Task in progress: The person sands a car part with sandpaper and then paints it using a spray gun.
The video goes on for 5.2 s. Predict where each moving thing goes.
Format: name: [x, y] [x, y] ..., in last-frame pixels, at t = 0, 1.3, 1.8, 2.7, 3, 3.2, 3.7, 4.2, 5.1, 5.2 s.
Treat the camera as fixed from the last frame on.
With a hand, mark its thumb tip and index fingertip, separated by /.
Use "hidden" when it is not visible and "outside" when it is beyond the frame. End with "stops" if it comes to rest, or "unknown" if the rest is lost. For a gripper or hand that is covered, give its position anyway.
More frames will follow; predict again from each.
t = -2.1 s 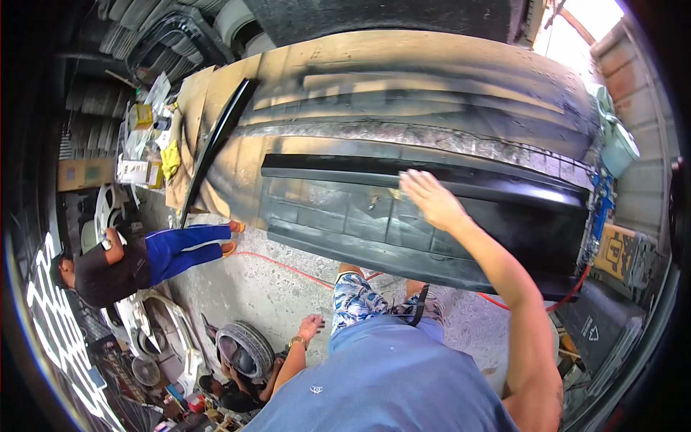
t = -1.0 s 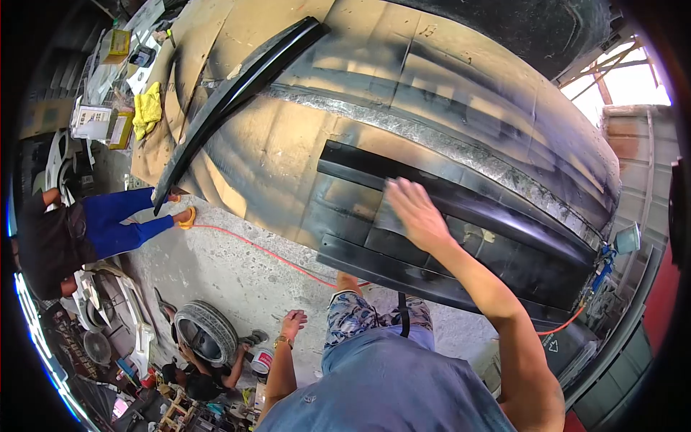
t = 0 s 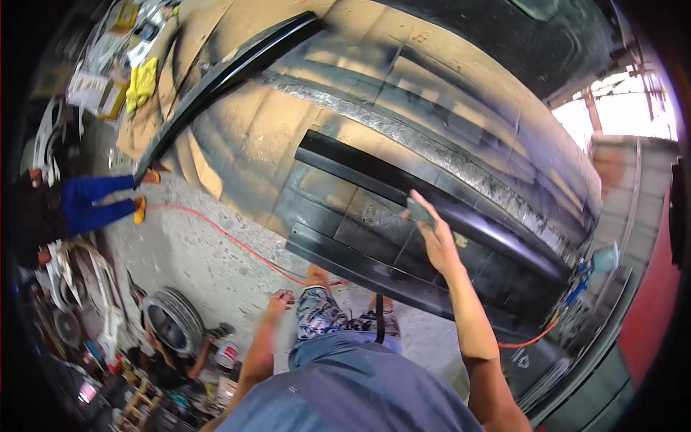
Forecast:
gray sandpaper sheet: [421, 213] [364, 176] [340, 170] [357, 235] [359, 233] [368, 230] [352, 207] [376, 214] [369, 212] [382, 214]
left hand: [290, 291]/[292, 292] [307, 284]/[311, 287] [303, 284]/[307, 287] [323, 233]/[320, 221] [324, 236]/[330, 240] [332, 243]/[334, 243] [243, 152]/[230, 140] stops
right hand: [420, 220]/[417, 192] [352, 180]/[368, 168] [332, 173]/[347, 163] [351, 234]/[348, 224] [369, 291]/[372, 233] [351, 222]/[350, 202] [369, 197]/[347, 178] [387, 204]/[364, 186] [376, 202]/[352, 189] [388, 204]/[365, 189]

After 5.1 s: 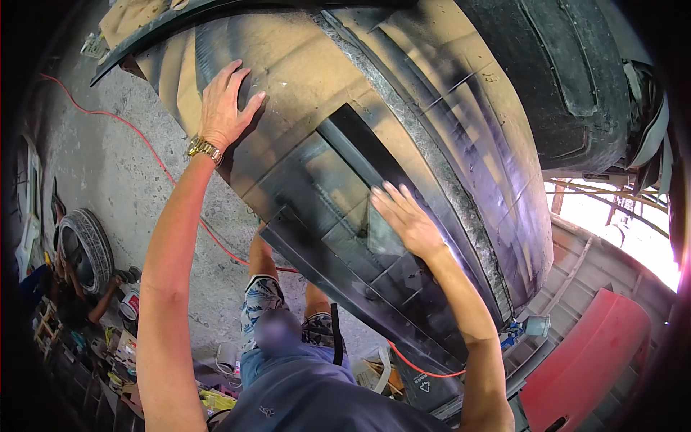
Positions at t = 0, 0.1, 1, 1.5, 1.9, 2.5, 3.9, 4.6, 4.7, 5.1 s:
gray sandpaper sheet: [384, 230] [394, 236] [406, 190] [362, 212] [369, 216] [415, 261] [372, 226] [472, 311] [457, 300] [337, 209]
right hand: [395, 221]/[376, 197] [402, 227]/[386, 202] [415, 182]/[399, 149] [383, 209]/[362, 181] [387, 212]/[368, 186] [428, 257]/[412, 232] [387, 225]/[377, 193] [471, 315]/[487, 301] [489, 342]/[498, 335] [341, 243]/[341, 237]

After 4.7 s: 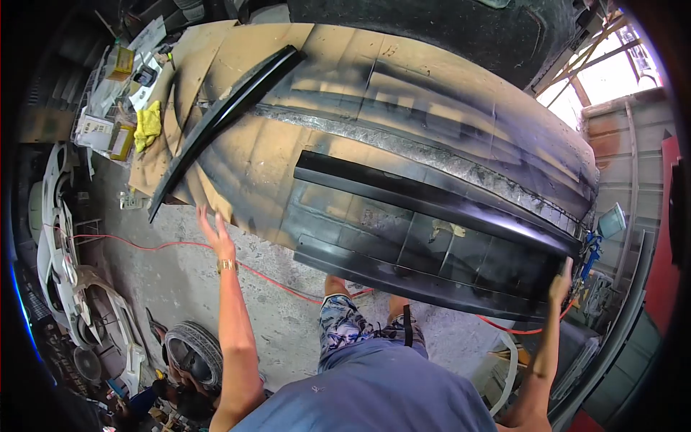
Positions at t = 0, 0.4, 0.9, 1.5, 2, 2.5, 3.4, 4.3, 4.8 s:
gray sandpaper sheet: [482, 240] [328, 216] [224, 173] stops
blue spray gun with paint cup: [595, 238] [595, 238] [595, 238] [594, 238] [609, 254] [568, 388] [522, 347] [506, 319] [394, 335]
red air hose: [299, 295] [299, 295] [299, 295] [299, 295] [450, 314] [492, 354] [475, 332] [426, 323] [345, 322]
left hand: [218, 215]/[206, 206] [292, 327]/[294, 333] [285, 301]/[288, 308] [347, 315]/[343, 314] [352, 339]/[347, 338] [449, 331]/[459, 321] [499, 251]/[511, 228] [486, 252]/[501, 232] [305, 243]/[308, 213]
right hand: [562, 268]/[568, 255] [321, 233]/[326, 231] [333, 220]/[343, 223] [583, 272]/[589, 271] [596, 273]/[590, 279] [554, 379]/[569, 368] [502, 355]/[506, 346] [487, 335]/[488, 328] [380, 349]/[383, 336]

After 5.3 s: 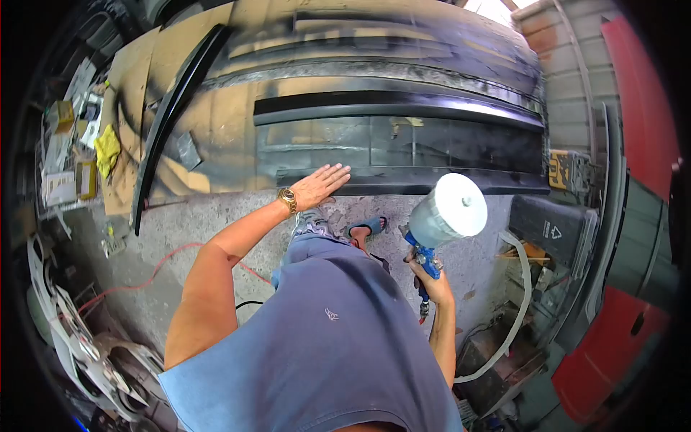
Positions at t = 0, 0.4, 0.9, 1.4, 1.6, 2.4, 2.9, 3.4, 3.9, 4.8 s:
blue spray gun with paint cup: [422, 244] [463, 262] [521, 280] [544, 267] [557, 257] [580, 245] [587, 255] [577, 254] [598, 249] [603, 277]
red air hose: [358, 245] [392, 255] [474, 338] [506, 317] [530, 301] [555, 269] [562, 291] [556, 280] [553, 278] [546, 304]
left hand: [331, 202]/[349, 175] [404, 198]/[426, 184] [472, 200]/[491, 192] [520, 198]/[532, 194] [539, 198]/[549, 194] [514, 200]/[525, 191] [497, 259]/[489, 264] [488, 261]/[482, 262] [558, 271]/[558, 265] [570, 288]/[570, 285]
right hand: [411, 264]/[412, 256] [449, 277]/[451, 272] [511, 287]/[506, 283] [539, 271]/[532, 269] [553, 260]/[547, 258] [577, 247]/[576, 241] [584, 258]/[584, 250] [574, 256]/[575, 249] [592, 253]/[592, 243] [596, 279]/[596, 272]

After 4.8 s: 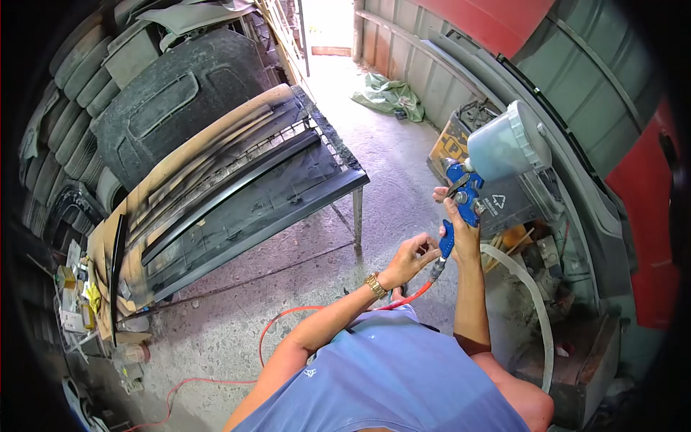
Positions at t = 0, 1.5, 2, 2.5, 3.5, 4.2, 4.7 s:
blue spray gun with paint cup: [468, 179] [490, 134] [491, 137] [496, 112] [430, 149] [417, 143] [408, 193]
red air hose: [308, 308] [488, 217] [490, 221] [473, 236] [385, 311] [346, 312] [311, 322]
left hand: [439, 253]/[437, 249] [485, 192]/[482, 188] [485, 194]/[481, 191] [484, 234]/[481, 238] [393, 310]/[387, 312] [348, 312]/[345, 311] [313, 324]/[309, 322]
right hand: [449, 197]/[446, 188] [484, 145]/[480, 147] [484, 148]/[481, 150] [493, 127]/[485, 125] [434, 163]/[435, 164] [415, 161]/[416, 165] [399, 208]/[401, 214]

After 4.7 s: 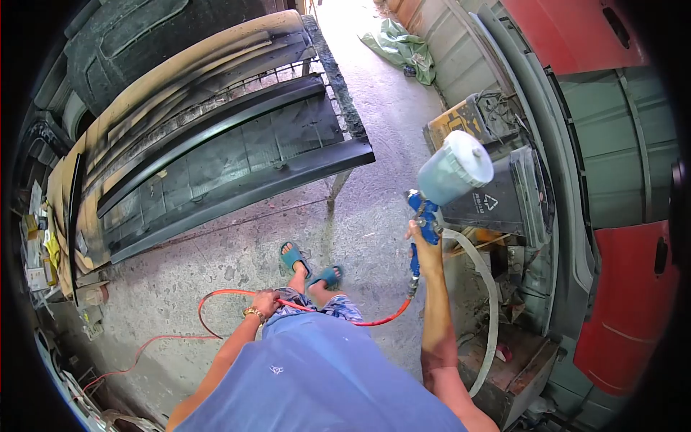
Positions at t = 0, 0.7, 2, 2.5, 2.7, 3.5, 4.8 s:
blue spray gun with paint cup: [426, 206] [429, 218] [216, 286] [272, 266] [220, 282] [143, 306] [115, 301]
red air hose: [279, 300] [250, 321] [186, 339] [184, 341] [175, 341] [143, 339] [137, 344]
left hand: [280, 303]/[276, 300] [250, 321]/[248, 318] [187, 341]/[185, 339] [182, 341]/[182, 339] [173, 342]/[173, 340] [141, 340]/[141, 337] [136, 344]/[135, 342]
right hand: [411, 222]/[411, 227] [411, 228]/[408, 228] [211, 301]/[215, 298] [259, 276]/[262, 276] [215, 295]/[220, 298] [143, 317]/[146, 317] [117, 315]/[120, 312]

